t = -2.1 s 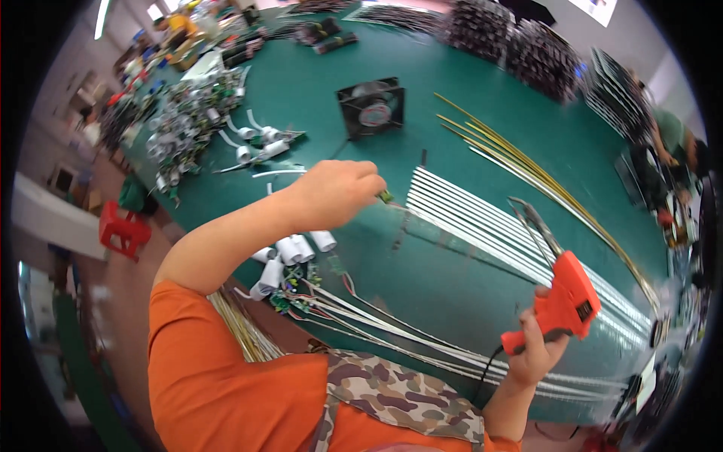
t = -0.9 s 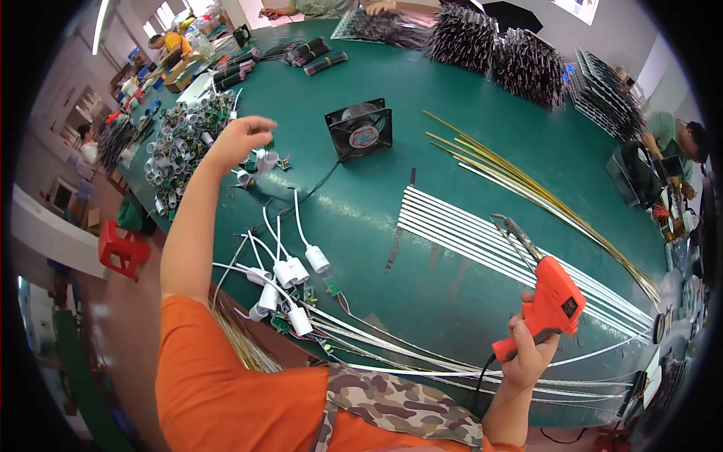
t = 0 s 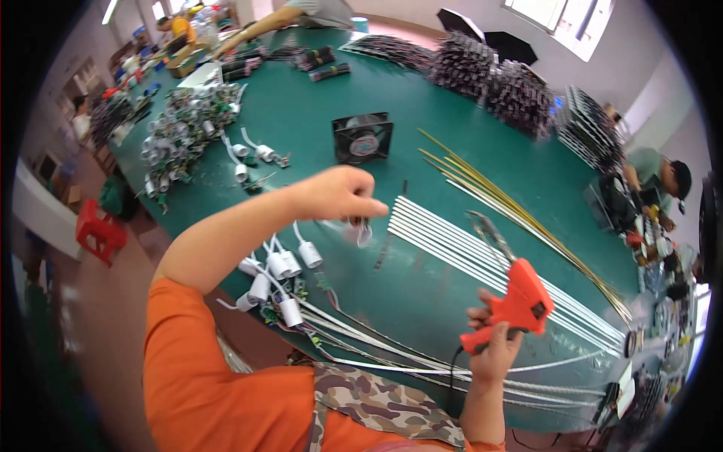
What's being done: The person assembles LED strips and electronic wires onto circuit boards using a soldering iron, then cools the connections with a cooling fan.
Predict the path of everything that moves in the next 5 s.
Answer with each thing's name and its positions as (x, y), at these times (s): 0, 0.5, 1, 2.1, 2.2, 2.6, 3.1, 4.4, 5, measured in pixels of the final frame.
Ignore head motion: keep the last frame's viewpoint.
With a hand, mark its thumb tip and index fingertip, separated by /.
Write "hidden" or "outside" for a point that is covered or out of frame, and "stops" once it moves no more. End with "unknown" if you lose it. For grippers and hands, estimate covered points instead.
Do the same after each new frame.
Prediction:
orange soldering gun: (523, 297) (489, 298) (485, 296) (496, 298) (505, 293) (533, 285) (512, 277) (530, 287) hidden
white socket with circuit board: (360, 232) (420, 306) (427, 316) (442, 310) (437, 315) (421, 307) (433, 313) (425, 283) (323, 231)
left hand: (383, 208)/(359, 205) (476, 256)/(462, 282) (473, 275)/(463, 292) (472, 274)/(466, 283) (471, 280)/(466, 288) (458, 291)/(459, 291) (470, 298)/(463, 294) (457, 261)/(468, 239) (357, 236)/(356, 219)
right hand: (498, 317)/(504, 294) (445, 302)/(488, 277) (457, 301)/(464, 294) (470, 300)/(509, 287) (479, 297)/(506, 284) (494, 293)/(504, 286) (476, 294)/(489, 284) (490, 296)/(502, 292) unknown

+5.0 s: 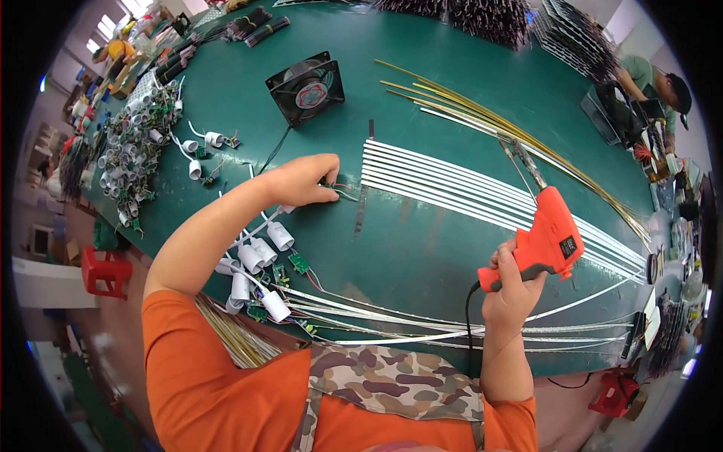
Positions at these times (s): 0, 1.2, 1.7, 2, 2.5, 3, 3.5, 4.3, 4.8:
orange soldering gun: hidden (504, 223) (447, 229) (440, 233) (432, 236) (448, 234) (433, 235) (452, 238) (454, 239)
left hand: (334, 198)/(329, 179) (340, 183)/(349, 180) (345, 187)/(354, 183) (345, 187)/(354, 182) (347, 186)/(354, 183) (346, 187)/(353, 184) (346, 186)/(353, 183) (346, 184)/(355, 181) (345, 184)/(350, 177)

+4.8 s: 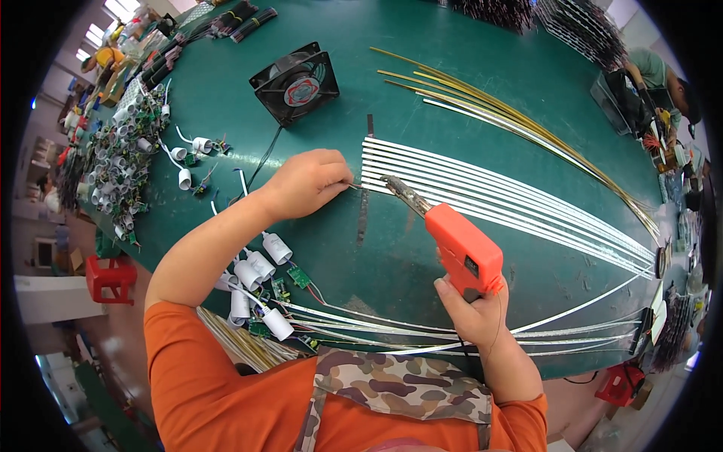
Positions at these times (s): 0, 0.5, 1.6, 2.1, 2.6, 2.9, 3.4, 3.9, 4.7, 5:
right hand: (441, 284)/(451, 255) (438, 276)/(443, 246) (436, 275)/(443, 244) (447, 276)/(458, 243) (442, 276)/(461, 235) stops

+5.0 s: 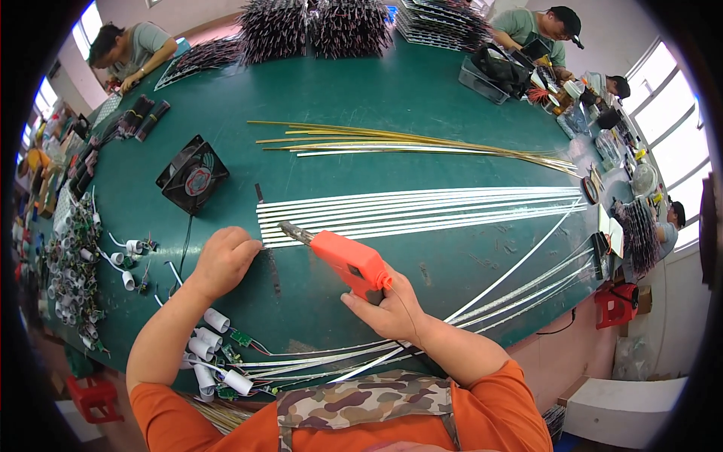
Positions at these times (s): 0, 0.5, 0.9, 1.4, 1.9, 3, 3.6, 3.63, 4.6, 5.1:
orange soldering gun: (350, 262) (365, 255) (352, 261) (349, 261) (348, 265) (431, 249) (447, 237) (447, 235) (497, 222) (417, 257)
white LED strip: (401, 231) (401, 231) (401, 231) (401, 231) (401, 231) (401, 231) (401, 231) (401, 231) (403, 248) (461, 273)
left hand: (253, 254)/(257, 248) (258, 252)/(263, 246) (260, 252)/(265, 248) (262, 252)/(264, 250) (263, 254)/(264, 250) (267, 247)/(271, 243) (259, 250)/(255, 236) (259, 250)/(254, 237) (252, 306)/(247, 288) (308, 354)/(312, 319)
right hand: (349, 298)/(352, 256) (357, 295)/(355, 265) (348, 297)/(345, 270) (345, 296)/(343, 271) (345, 298)/(344, 273) (414, 290)/(420, 247) (429, 273)/(437, 237) (429, 271)/(436, 237) (473, 252)/(478, 226) (395, 295)/(399, 257)

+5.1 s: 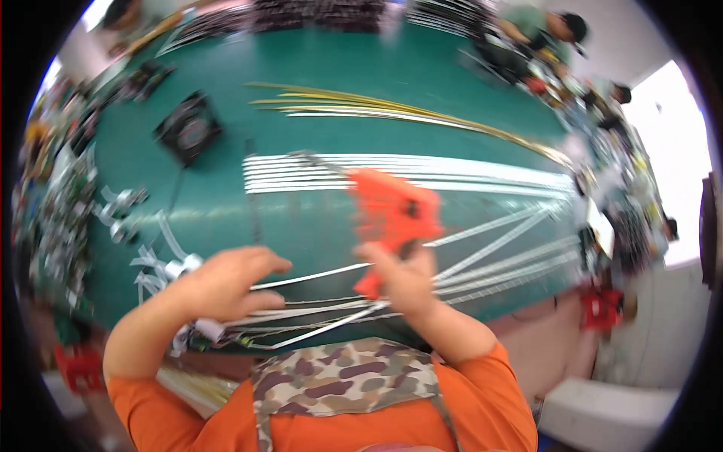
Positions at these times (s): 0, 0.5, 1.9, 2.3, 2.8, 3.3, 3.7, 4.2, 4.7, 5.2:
orange soldering gun: (395, 211) (249, 238) (253, 245) (356, 223) (425, 213) (419, 197) (413, 199) (470, 188) (444, 192) (444, 195)
white socket with circuit board: (126, 199) (126, 199) (126, 199) (126, 199) (126, 199) (126, 199) (126, 199) (128, 199) (131, 199) (134, 184)
white LED strip: (443, 241) (443, 241) (465, 274) hidden hidden hidden hidden hidden hidden hidden
left hand: (280, 304)/(287, 269) (275, 315)/(281, 291) (262, 333)/(268, 314) (329, 334)/(317, 306) (286, 333)/(290, 300) (272, 323)/(286, 310) (269, 332)/(282, 314) (142, 202)/(139, 190) (128, 200)/(129, 187) (144, 187)/(141, 169)
right hand: (371, 247)/(378, 210) (452, 203)/(465, 178) (529, 246)/(534, 247) (356, 311)/(344, 265) (401, 240)/(390, 207) (392, 226)/(386, 196) (388, 228)/(378, 202) (459, 209)/(437, 179) (428, 211)/(421, 182) (428, 217)/(422, 186)

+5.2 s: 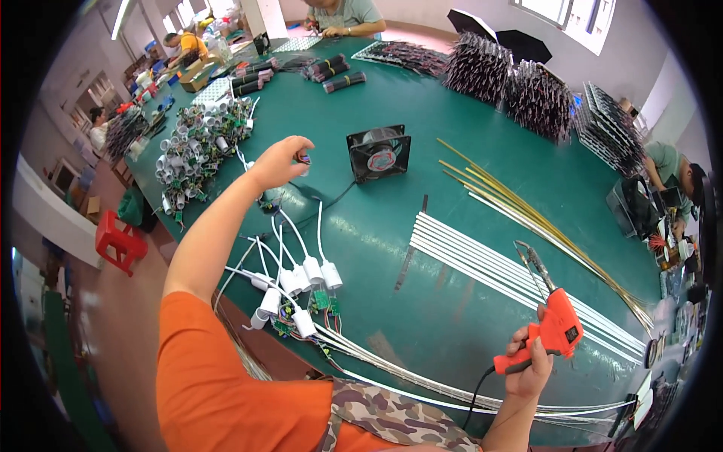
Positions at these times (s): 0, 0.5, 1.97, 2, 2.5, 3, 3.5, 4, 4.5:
orange soldering gun: (558, 324) (511, 307) (535, 309) (536, 311) (547, 321) (553, 319) (544, 321) (563, 333) (505, 299)
white socket with circuit board: (300, 162) (445, 313) (470, 325) (468, 327) (463, 334) (464, 332) (454, 341) (454, 181) (365, 207)
left hand: (309, 171)/(314, 153) (456, 308)/(463, 296) (467, 323)/(477, 305) (468, 325)/(477, 308) (486, 328)/(495, 308) (494, 319)/(489, 317) (496, 323)/(493, 320) (419, 184)/(440, 182) (394, 239)/(404, 238)
right hand: (540, 338)/(544, 309) (470, 320)/(487, 293) (497, 316)/(512, 299) (499, 317)/(516, 298) (509, 317)/(515, 311) (516, 318)/(525, 308) (508, 318)/(513, 314) (520, 328)/(548, 301) (476, 317)/(487, 291)

